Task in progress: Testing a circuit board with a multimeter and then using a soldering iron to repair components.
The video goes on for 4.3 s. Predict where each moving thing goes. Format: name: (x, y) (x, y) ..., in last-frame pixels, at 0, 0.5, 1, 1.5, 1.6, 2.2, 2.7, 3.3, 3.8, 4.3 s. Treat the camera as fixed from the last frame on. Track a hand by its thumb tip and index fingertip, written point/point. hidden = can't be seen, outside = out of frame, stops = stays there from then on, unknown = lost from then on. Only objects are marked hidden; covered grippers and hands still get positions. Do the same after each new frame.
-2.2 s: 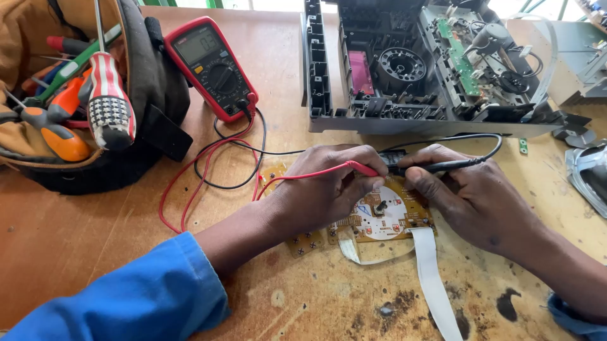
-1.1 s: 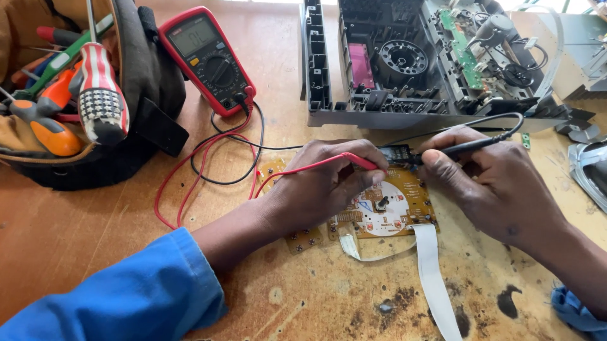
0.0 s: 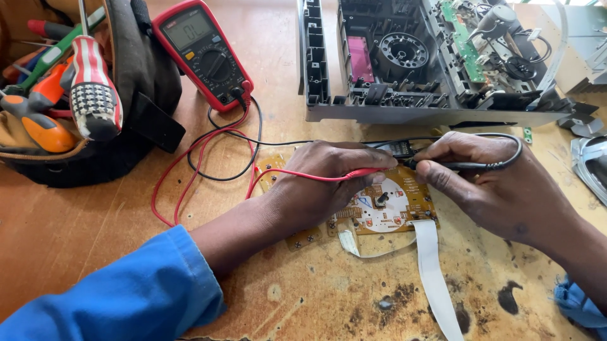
black multimeter probe: (448, 166) (454, 164) (466, 165) (467, 162) (467, 162) (468, 160) (469, 163) (467, 162) (463, 162) (461, 165)
left hand: (382, 178)/(394, 166) (385, 176)/(397, 166) (389, 189)/(401, 180) (390, 189)/(403, 181) (390, 187)/(400, 179) (389, 189)/(401, 179) (391, 188)/(400, 180) (394, 188)/(401, 184) (392, 183)/(399, 180) (389, 182)/(397, 178)
right hand: (419, 168)/(420, 170) (421, 170)/(423, 173) (437, 172)/(441, 184) (433, 168)/(434, 178) (432, 167)/(434, 176) (429, 168)/(433, 176) (431, 169)/(438, 180) (428, 168)/(434, 176) (425, 166)/(429, 166) (425, 168)/(428, 168)

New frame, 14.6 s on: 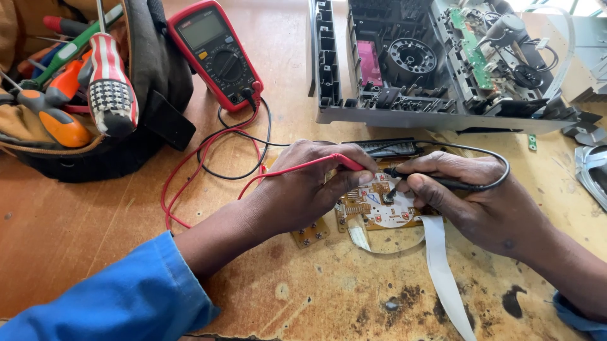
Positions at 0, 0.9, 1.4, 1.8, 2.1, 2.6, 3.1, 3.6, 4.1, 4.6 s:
red multimeter probe: (353, 164) (354, 163) (352, 163) (352, 164) (344, 154) stops
left hand: (370, 176)/(375, 175) (372, 177)/(376, 175) (371, 176)/(376, 175) (368, 177)/(375, 172) (364, 165)/(363, 162) (360, 166)/(356, 166) (359, 165)/(354, 172) stops

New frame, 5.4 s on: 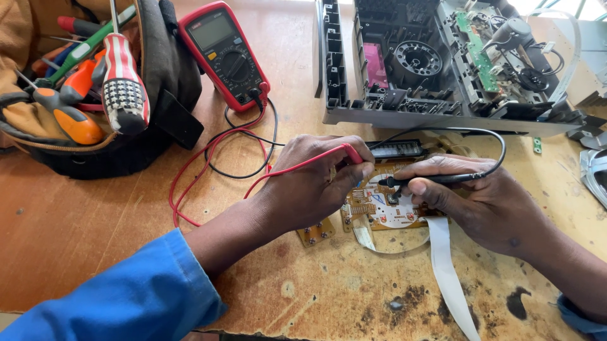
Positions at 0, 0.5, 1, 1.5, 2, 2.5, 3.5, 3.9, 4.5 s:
red multimeter probe: (354, 154) (362, 165) (365, 173) (364, 171) (363, 170) (363, 169) (335, 134) (333, 133) (357, 186)
black multimeter probe: (432, 179) (452, 161) (446, 165) (446, 168) (446, 170) (445, 172) (427, 192) (441, 186) (492, 171)
main circuit board with ribbon cable: (392, 192) (392, 192) (392, 192) (392, 192) (392, 192) (392, 192) (387, 194) (400, 192) (429, 201)
left hand: (369, 165)/(363, 174) (379, 177)/(379, 172) (377, 181)/(386, 175) (380, 179)/(386, 177) (377, 180)/(383, 176) (377, 176)/(386, 176) (361, 139)/(365, 139) (359, 138)/(365, 135) (389, 223)/(391, 190)
right hand: (414, 185)/(396, 179) (436, 164)/(430, 164) (428, 168)/(425, 174) (424, 171)/(418, 169) (425, 173)/(415, 170) (423, 174)/(410, 173) (405, 207)/(394, 198) (416, 200)/(405, 188) (455, 187)/(446, 172)

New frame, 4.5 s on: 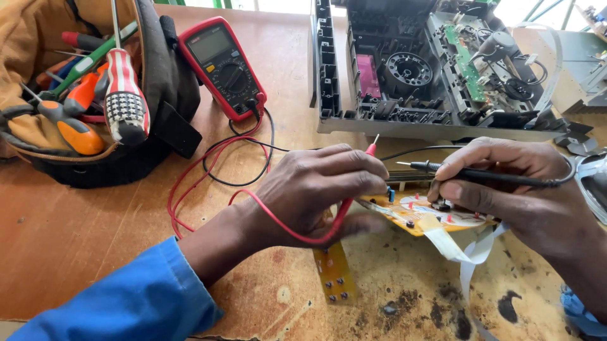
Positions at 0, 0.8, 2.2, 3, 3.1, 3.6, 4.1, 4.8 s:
red multimeter probe: (351, 192) (326, 165) (325, 188) (314, 172) (311, 166) (296, 144) (239, 95) (337, 213)
black multimeter probe: (482, 176) (494, 123) (511, 130) (518, 122) (518, 129) (507, 173) (477, 198) (463, 200)
main circuit board with ribbon cable: (422, 206) (403, 185) (407, 199) (400, 202) (400, 203) (399, 202) (399, 202) (407, 191)
left hand: (381, 227)/(384, 195) (364, 168)/(356, 197) (374, 190)/(322, 194) (365, 175)/(329, 186) (362, 167)/(333, 181) (342, 150)/(316, 158) (306, 79)/(289, 94) (371, 217)/(354, 207)
right hand: (447, 192)/(438, 178) (448, 175)/(462, 111) (466, 136)/(472, 128) (487, 124)/(476, 109) (481, 135)/(466, 118) (462, 191)/(453, 166) (446, 211)/(426, 195) (442, 235)/(425, 201)

